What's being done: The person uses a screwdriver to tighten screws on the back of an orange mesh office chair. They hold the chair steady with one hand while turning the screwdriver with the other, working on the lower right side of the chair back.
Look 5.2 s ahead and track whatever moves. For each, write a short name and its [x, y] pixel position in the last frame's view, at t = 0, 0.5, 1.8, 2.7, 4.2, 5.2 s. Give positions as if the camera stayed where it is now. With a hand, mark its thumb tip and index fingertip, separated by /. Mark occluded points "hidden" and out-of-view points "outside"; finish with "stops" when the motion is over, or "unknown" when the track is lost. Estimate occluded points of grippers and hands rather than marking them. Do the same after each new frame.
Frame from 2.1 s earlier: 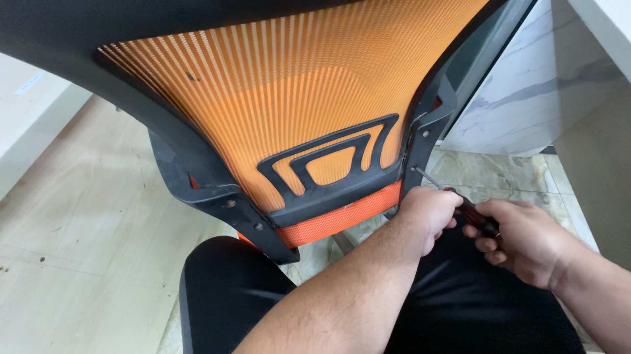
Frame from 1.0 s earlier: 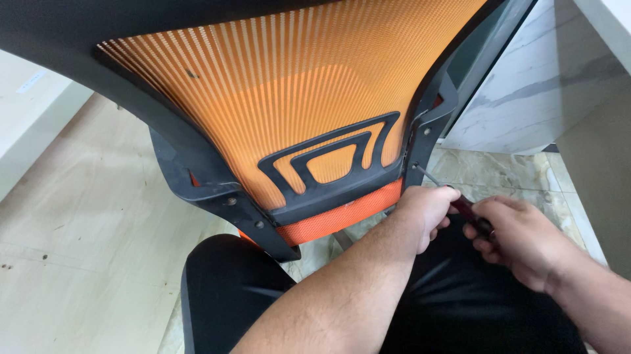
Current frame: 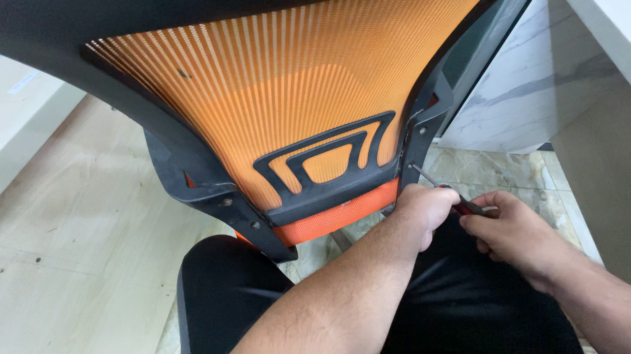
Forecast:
red and black screwdriver: [463, 205] [461, 204] [461, 201] [465, 202] [470, 197] [458, 186]
left hand: [458, 197]/[453, 201] [456, 199]/[450, 204] [457, 190]/[456, 198] [460, 192]/[461, 197] [464, 183]/[459, 197] [400, 183]/[376, 164]
right hand: [463, 222]/[468, 215] [462, 219]/[465, 217] [479, 205]/[471, 215] [467, 222]/[488, 202] [480, 191]/[461, 208] [473, 188]/[470, 195]

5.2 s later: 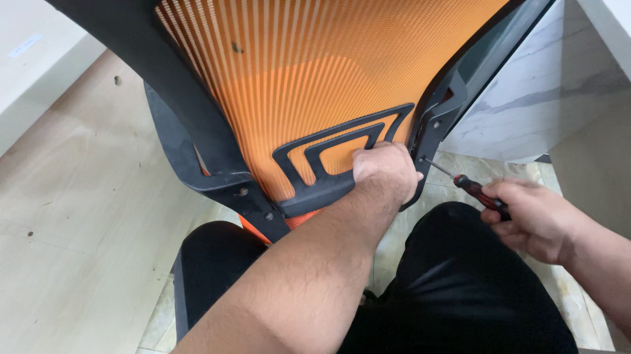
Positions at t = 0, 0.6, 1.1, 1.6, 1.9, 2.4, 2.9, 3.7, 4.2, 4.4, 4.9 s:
red and black screwdriver: [469, 187] [471, 193] [472, 188] [473, 191] [467, 198] [476, 189] [470, 201] [468, 205] [479, 196] [472, 200] [473, 202]
left hand: [414, 180]/[390, 159] [438, 185]/[392, 166] [449, 181]/[393, 166] [418, 198]/[395, 173] [400, 199]/[393, 173] [435, 176]/[393, 161] [402, 204]/[391, 171] [446, 171]/[407, 166] [407, 195]/[401, 167] [407, 194]/[401, 165] [450, 175]/[406, 169]
right hand: [485, 190]/[480, 197] [485, 193]/[483, 201] [489, 202]/[505, 198] [493, 215]/[495, 193] [477, 210]/[477, 201] [498, 212]/[502, 195] [486, 202]/[471, 211] [480, 209]/[469, 216] [492, 212]/[503, 208] [483, 213]/[492, 217] [486, 225]/[499, 214]

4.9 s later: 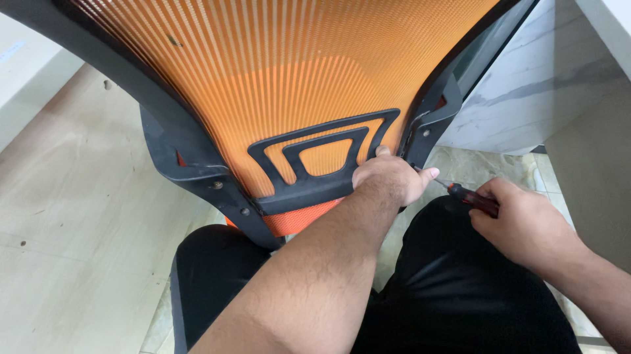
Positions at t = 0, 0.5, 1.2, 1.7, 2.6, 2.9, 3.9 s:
left hand: [438, 169]/[395, 164] [407, 191]/[388, 170] [433, 174]/[389, 163] [440, 170]/[395, 166] [438, 163]/[388, 154] [434, 160]/[390, 156] [444, 155]/[392, 156]
right hand: [475, 218]/[488, 206] [465, 200]/[460, 207] [475, 197]/[461, 210] [481, 215]/[484, 191] [463, 209]/[463, 205] [472, 196]/[464, 211] [472, 186]/[489, 144]

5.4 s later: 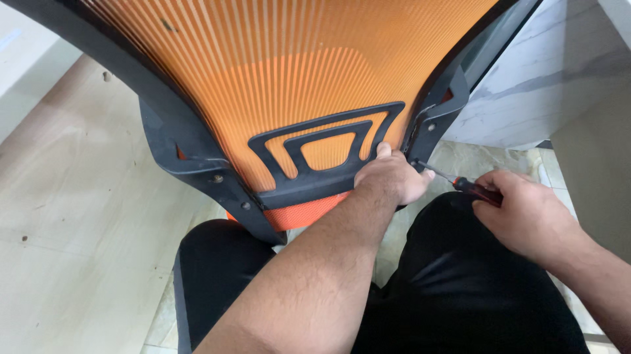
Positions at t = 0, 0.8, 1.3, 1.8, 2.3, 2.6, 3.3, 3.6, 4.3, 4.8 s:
red and black screwdriver: [467, 187] [458, 192] [467, 181] [460, 196] [460, 193] [460, 196] [453, 199] [458, 200] [457, 193] [453, 197]
left hand: [429, 172]/[394, 156] [438, 155]/[393, 157] [438, 159]/[396, 162] [418, 182]/[393, 163] [396, 188]/[386, 157] [395, 189]/[388, 162] [395, 183]/[392, 161] [399, 180]/[397, 170] [395, 180]/[395, 167] [437, 158]/[391, 155]
right hand: [476, 205]/[484, 186] [468, 207]/[470, 207] [489, 203]/[489, 186] [472, 205]/[466, 205] [479, 187]/[466, 200] [466, 218]/[470, 203] [469, 206]/[456, 208] [464, 211]/[468, 211] [461, 203]/[461, 207] [463, 193]/[451, 199]

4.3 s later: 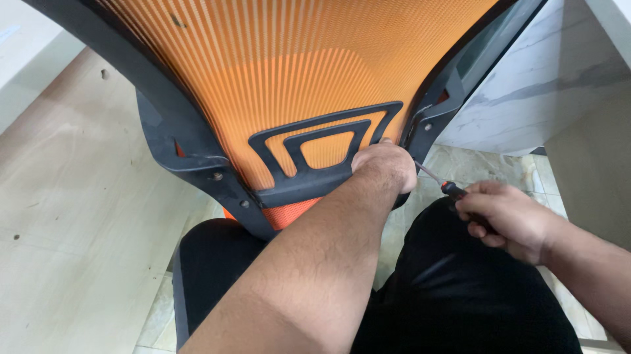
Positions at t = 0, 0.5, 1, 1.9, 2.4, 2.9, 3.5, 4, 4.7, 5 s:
red and black screwdriver: [455, 192] [450, 195] [463, 175] [468, 193] [462, 188] [461, 179] [461, 188] [458, 195] [452, 192] [453, 191]
left hand: [394, 178]/[393, 166] [435, 157]/[390, 153] [427, 164]/[400, 157] [461, 168]/[457, 186] [457, 167]/[447, 191] [382, 191]/[386, 156] [394, 191]/[387, 172] [394, 191]/[389, 171] [395, 190]/[387, 164] [393, 192]/[386, 166]
right hand: [459, 202]/[458, 205] [460, 192]/[448, 198] [480, 193]/[481, 180] [480, 220]/[490, 200] [466, 203]/[479, 184] [480, 202]/[475, 180] [470, 206]/[486, 185] [472, 193]/[461, 200] [458, 201]/[463, 192] [466, 200]/[466, 206]

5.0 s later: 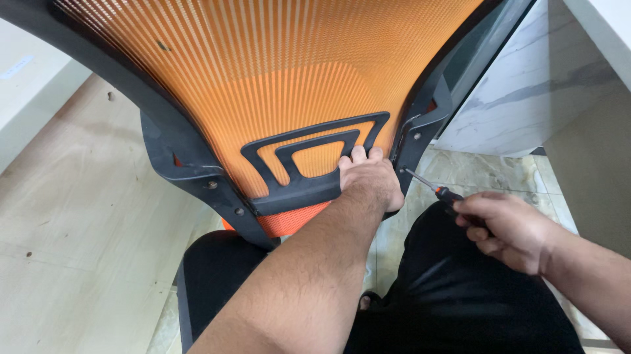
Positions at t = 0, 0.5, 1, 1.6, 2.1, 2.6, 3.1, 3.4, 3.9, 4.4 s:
left hand: [387, 199]/[380, 173] [391, 200]/[381, 175] [412, 199]/[381, 173] [413, 189]/[383, 169] [412, 199]/[379, 169] [396, 204]/[380, 172] [392, 204]/[380, 173] stops
right hand: [461, 206]/[461, 211] [451, 207]/[452, 196] [471, 210]/[466, 189] [457, 221]/[466, 208] [463, 197]/[453, 204] [461, 202]/[469, 194] [465, 216]/[475, 204] [456, 209]/[468, 206] [461, 208]/[466, 186] [461, 200]/[453, 209]

